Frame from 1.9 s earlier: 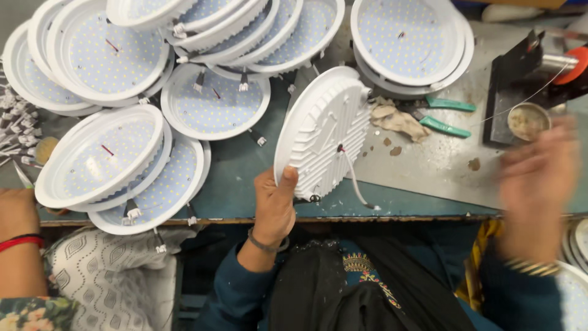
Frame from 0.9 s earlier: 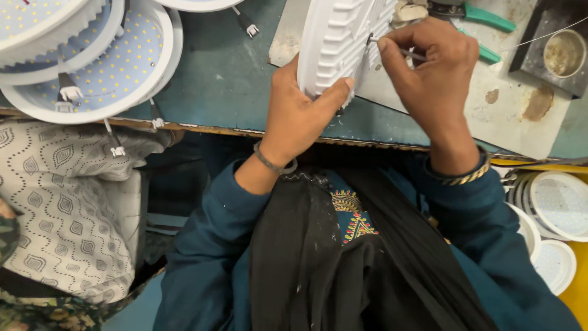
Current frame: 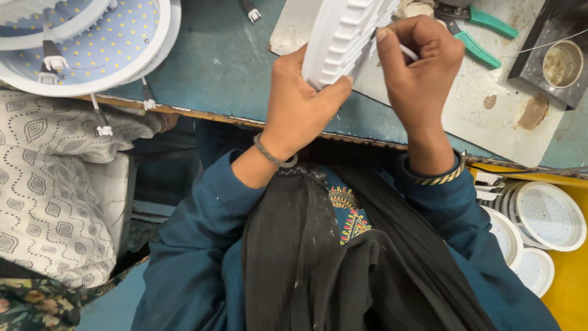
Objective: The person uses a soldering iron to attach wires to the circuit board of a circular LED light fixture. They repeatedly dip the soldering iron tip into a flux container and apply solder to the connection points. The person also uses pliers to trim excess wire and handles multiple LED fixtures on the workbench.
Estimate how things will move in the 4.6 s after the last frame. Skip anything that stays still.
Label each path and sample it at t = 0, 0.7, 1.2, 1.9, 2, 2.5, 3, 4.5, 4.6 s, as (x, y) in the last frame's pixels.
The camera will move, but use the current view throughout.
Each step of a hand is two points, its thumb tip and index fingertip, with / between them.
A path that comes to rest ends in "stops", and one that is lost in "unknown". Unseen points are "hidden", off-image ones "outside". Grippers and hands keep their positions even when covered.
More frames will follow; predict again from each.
round white LED light fixture: (347, 32) (364, 81) (370, 89) (374, 89) (375, 88) (373, 88) (377, 86) (363, 82) (363, 81)
left hand: (345, 78)/(349, 54) (346, 131)/(374, 117) (359, 109)/(363, 88) (367, 92)/(364, 90) (371, 98)/(370, 95) (373, 97)/(368, 94) (370, 98)/(363, 95) (356, 94)/(350, 87) (355, 94)/(350, 87)
right hand: (382, 31)/(387, 40) (421, 161)/(410, 156) (407, 131)/(415, 95) (407, 138)/(399, 114) (407, 137)/(399, 113) (405, 138)/(398, 114) (534, 126)/(550, 114) (494, 130)/(488, 127) (483, 126)/(477, 125)

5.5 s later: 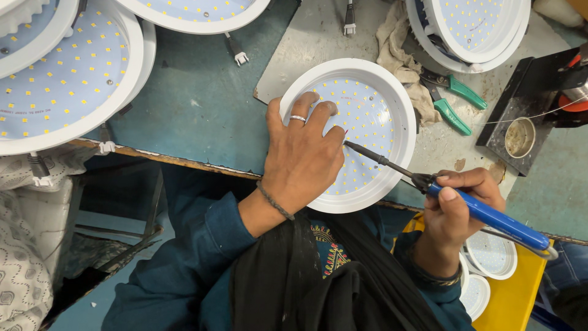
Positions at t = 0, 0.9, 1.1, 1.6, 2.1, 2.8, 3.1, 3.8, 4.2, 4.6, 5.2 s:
round white LED light fixture: (346, 135) (343, 135) (337, 145) (314, 152) (344, 144) (358, 142) (354, 141) (353, 141) (354, 142) (353, 143) (349, 144)
blue-handled soldering iron: (446, 193) (464, 193) (467, 188) (404, 152) (445, 164) (434, 155) (430, 154) (426, 157) (463, 184) (453, 206) (445, 199)
left hand: (336, 146)/(335, 136) (319, 182)/(316, 154) (309, 212)/(295, 190) (364, 98)/(389, 75) (354, 149)/(362, 120) (350, 163)/(354, 154) (355, 162)/(348, 157) (353, 151)/(343, 150) (346, 150)/(341, 147) (343, 150)/(339, 149) (338, 148)/(335, 147)
right hand: (452, 191)/(446, 187) (482, 195)/(472, 188) (491, 197)/(479, 185) (372, 175)/(406, 153) (391, 175)/(445, 159) (392, 176)/(436, 147) (389, 176)/(434, 145) (386, 179)/(428, 158) (470, 214)/(483, 182) (473, 211)/(470, 198) (454, 198)/(438, 192)

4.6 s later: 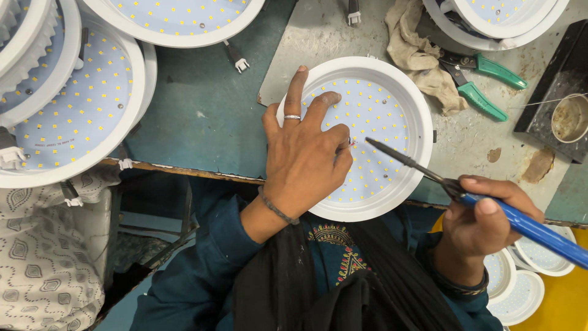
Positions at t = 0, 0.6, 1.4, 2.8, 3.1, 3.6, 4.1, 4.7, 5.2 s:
blue-handled soldering iron: (473, 198) (462, 190) (463, 186) outside outside outside outside outside outside
right hand: (495, 202)/(493, 187) (471, 189)/(455, 183) (477, 184)/(468, 174) outside outside outside outside outside outside

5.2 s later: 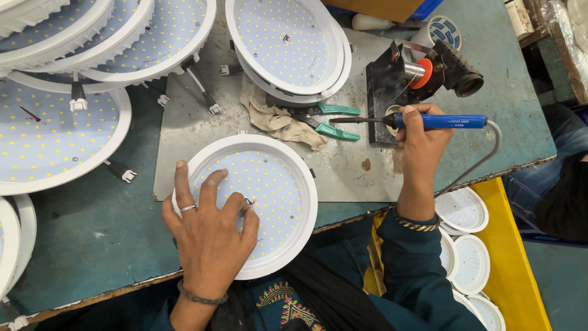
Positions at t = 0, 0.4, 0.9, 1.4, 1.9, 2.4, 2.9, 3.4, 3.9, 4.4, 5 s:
round white LED light fixture: (245, 206) (243, 209) (241, 209) (241, 209) (231, 217) (296, 16) (399, 76) stops
blue-handled soldering iron: (409, 120) (429, 155) (357, 188) (355, 185) (403, 161) hidden hidden hidden (374, 129) (376, 139) (418, 162)
left hand: (248, 211)/(241, 209) (248, 212)/(240, 209) (246, 213)/(239, 209) (245, 212)/(240, 207) (205, 190)/(184, 171) (252, 8)/outside (129, 213)/(57, 215) (34, 225)/outside outside unknown
right hand: (411, 108)/(407, 113) (437, 144)/(431, 149) (357, 178)/(355, 180) (357, 176)/(355, 180) (421, 159)/(409, 153) (433, 148)/(420, 145) (401, 151)/(389, 155) (401, 166)/(388, 173) (410, 175)/(401, 170) (404, 168)/(389, 174) (436, 176)/(421, 171)

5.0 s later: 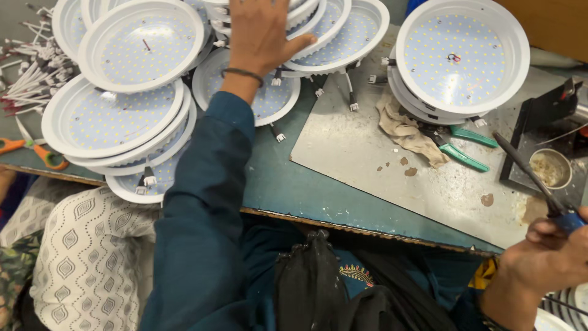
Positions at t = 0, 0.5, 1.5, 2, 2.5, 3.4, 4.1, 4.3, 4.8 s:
blue-handled soldering iron: (560, 211) (568, 225) (578, 214) (473, 192) (475, 173) (463, 170) (522, 215) (526, 243) (494, 234)
stack of round white LED light fixtures: (262, 7) (293, 56) (362, 164) (390, 178) (389, 193) (383, 192) (384, 198) (384, 199) (380, 200)
right hand: (585, 236)/(565, 226) outside/(577, 230) outside/(586, 227) (441, 215)/(472, 195) (443, 208)/(469, 181) (441, 205)/(458, 178) (552, 241)/(545, 208) (564, 246)/(549, 241) (516, 233)/(509, 229)

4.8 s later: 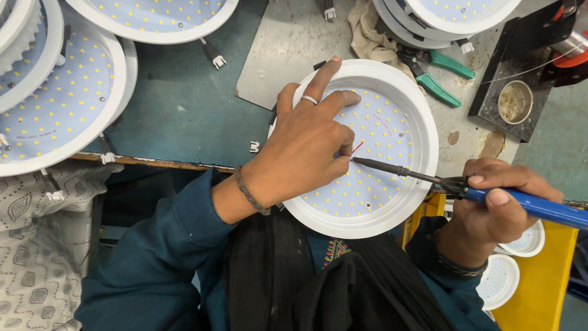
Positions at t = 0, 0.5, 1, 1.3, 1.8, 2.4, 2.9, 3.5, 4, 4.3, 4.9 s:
blue-handled soldering iron: (473, 190) (472, 201) (475, 194) (482, 197) (473, 132) (497, 181) (462, 140) (475, 132) (465, 159) (442, 169) (438, 171)
stack of round white LED light fixtures: (355, 149) (353, 149) (353, 149) (351, 150) (357, 152) (358, 152) (356, 134) (362, 138) (365, 133) (356, 137) (355, 136)
left hand: (340, 160)/(341, 161) (341, 155)/(340, 157) (341, 157)/(340, 158) (342, 157)/(339, 158) (343, 156)/(341, 158) (297, 188)/(314, 173) (325, 83)/(369, 85) (337, 148)/(355, 143) (349, 156)/(352, 148) (352, 146)/(349, 139) (349, 153)/(342, 148)
right hand: (501, 193)/(488, 184) (495, 206)/(503, 194) (495, 194)/(534, 178) (510, 198)/(537, 187) (483, 192)/(493, 143) (470, 222)/(481, 194) (454, 180)/(463, 146) (455, 181)/(472, 144) (435, 203)/(454, 178) (416, 214)/(438, 189) (413, 211)/(433, 188)

